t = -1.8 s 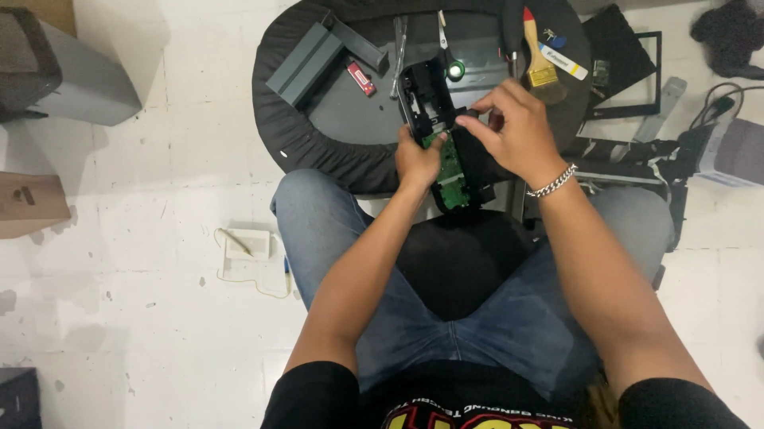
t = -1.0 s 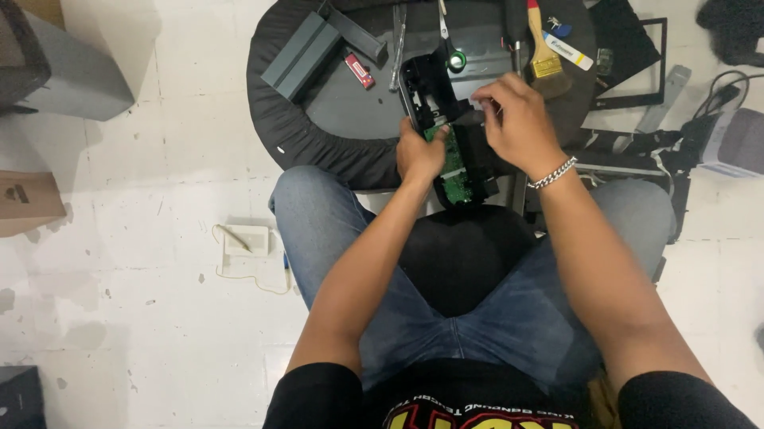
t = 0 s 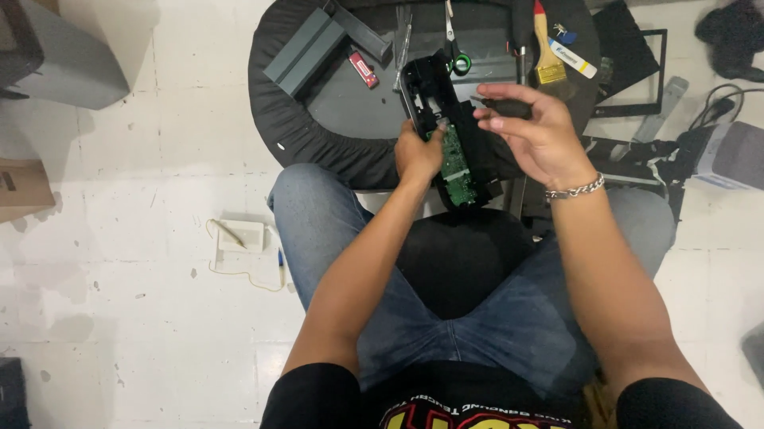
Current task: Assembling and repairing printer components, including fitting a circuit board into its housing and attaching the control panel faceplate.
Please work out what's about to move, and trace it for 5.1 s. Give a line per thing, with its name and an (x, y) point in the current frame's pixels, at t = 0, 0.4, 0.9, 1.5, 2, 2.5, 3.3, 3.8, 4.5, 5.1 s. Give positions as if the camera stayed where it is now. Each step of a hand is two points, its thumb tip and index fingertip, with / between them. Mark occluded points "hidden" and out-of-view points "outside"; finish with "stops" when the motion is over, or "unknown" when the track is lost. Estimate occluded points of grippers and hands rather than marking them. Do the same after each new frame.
black-handled screwdriver: (501, 106) (489, 99) (482, 99) stops
right hand: (487, 122)/(488, 86) (478, 105)/(482, 91) (475, 105)/(486, 80) (487, 94)/(478, 73) (491, 86)/(496, 78) (483, 86)/(496, 85) (482, 88)/(488, 81) (481, 87)/(495, 83) (490, 93)/(484, 78) (481, 88)/(498, 83)

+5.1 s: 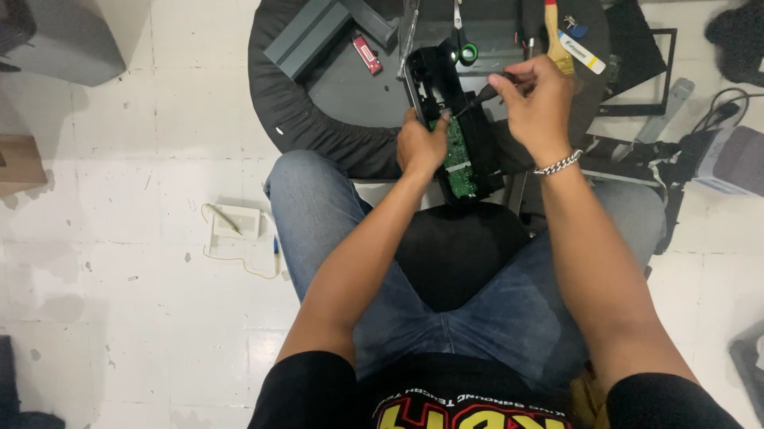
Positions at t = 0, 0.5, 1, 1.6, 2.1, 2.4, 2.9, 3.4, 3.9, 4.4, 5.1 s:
white printer control panel with green circuit board: (452, 123) (452, 123) (453, 117) (441, 108) (451, 113) (451, 111) (441, 118) (424, 139) (460, 165) (484, 83) (428, 85)
black-handled screwdriver: (486, 93) (486, 94) (532, 54) (514, 66) (499, 77) stops
left hand: (445, 114)/(426, 113) (444, 114)/(427, 115) (446, 109)/(422, 104) (453, 110)/(482, 111) (434, 136)/(467, 141) (401, 183)/(438, 190) (412, 138)/(461, 151) (410, 143)/(467, 163) (439, 147)/(489, 187) (413, 80)/(437, 70) (447, 92)/(421, 82)
right hand: (489, 78)/(507, 74) (487, 74)/(513, 78) (546, 56)/(562, 53) (476, 104)/(473, 95) (458, 132)/(479, 95) (458, 128)/(484, 93) (449, 132)/(469, 95) (440, 113)/(560, 6) (474, 175)/(495, 135) (494, 115)/(509, 119) (440, 123)/(464, 118)

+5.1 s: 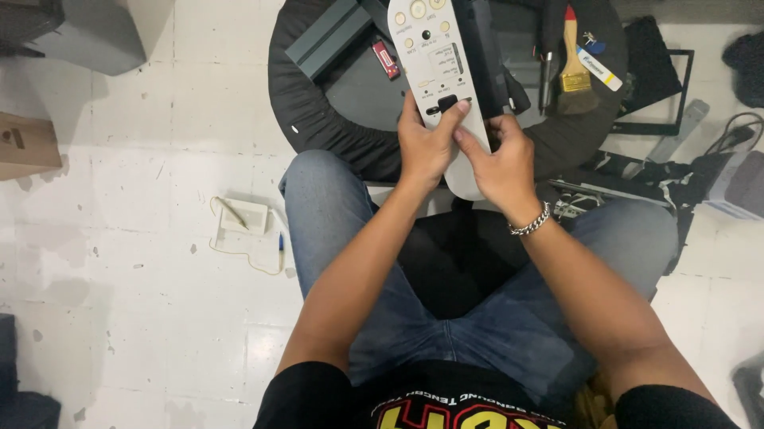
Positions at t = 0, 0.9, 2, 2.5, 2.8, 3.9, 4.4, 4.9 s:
white printer control panel with green circuit board: (446, 93) (481, 106) (491, 109) (493, 107) (479, 106) (463, 145) (496, 184) (488, 185)
left hand: (466, 101)/(440, 90) (483, 136)/(453, 83) (491, 145)/(460, 90) (486, 140)/(457, 82) (472, 119)/(456, 78) (417, 137)/(419, 131) (425, 194)/(404, 163) (453, 204)/(408, 168)
right hand: (456, 131)/(480, 128) (497, 131)/(534, 68) (503, 136)/(535, 71) (503, 136)/(535, 64) (492, 126)/(529, 64) (500, 209)/(499, 209) (552, 206)/(558, 197) (538, 209)/(550, 198)

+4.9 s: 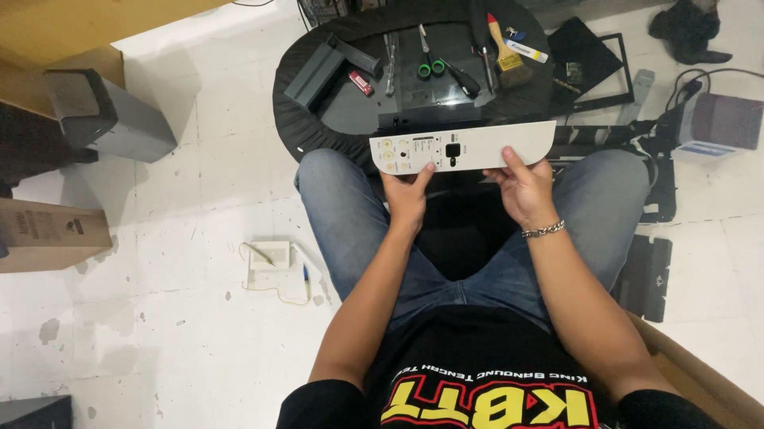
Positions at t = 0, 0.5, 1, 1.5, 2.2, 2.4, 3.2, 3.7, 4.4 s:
white printer control panel with green circuit board: (461, 143) (472, 138) (476, 138) (476, 137) (473, 147) (478, 146) (438, 138) (502, 129) (409, 104)
open printer body: (603, 145) (603, 145) (603, 145) (603, 145) (603, 145) (603, 145) (603, 145) (603, 145) (594, 178)
left hand: (438, 165)/(395, 148) (399, 157)/(400, 147) (393, 154)/(410, 155) (401, 157)/(413, 162) (402, 152)/(377, 155) (409, 154)/(397, 143) (412, 146)/(401, 141) (479, 132)/(465, 125) (399, 129)/(386, 122)
right hand: (504, 148)/(512, 140) (518, 140)/(522, 137) (523, 139)/(526, 137) (523, 139)/(527, 136) (519, 140)/(525, 138) (527, 138)/(531, 138) (510, 138)/(503, 128) (514, 134)/(528, 135) (583, 203)/(583, 218)

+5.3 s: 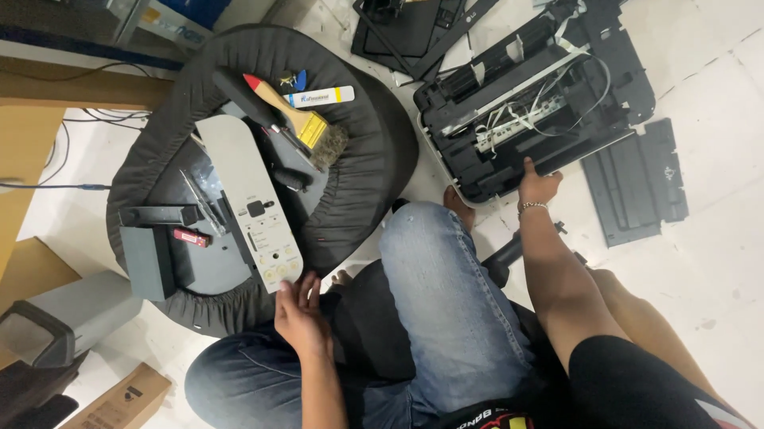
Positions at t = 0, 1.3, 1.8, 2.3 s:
open printer body: (534, 105) (541, 96) (547, 139) (555, 164)
left hand: (283, 286)/(296, 286) (378, 267)/(377, 270) (371, 264)/(370, 265) (391, 284)/(388, 271)
right hand: (529, 156)/(550, 169) (449, 170)/(483, 144) (505, 213)/(526, 168) (572, 178)/(564, 160)

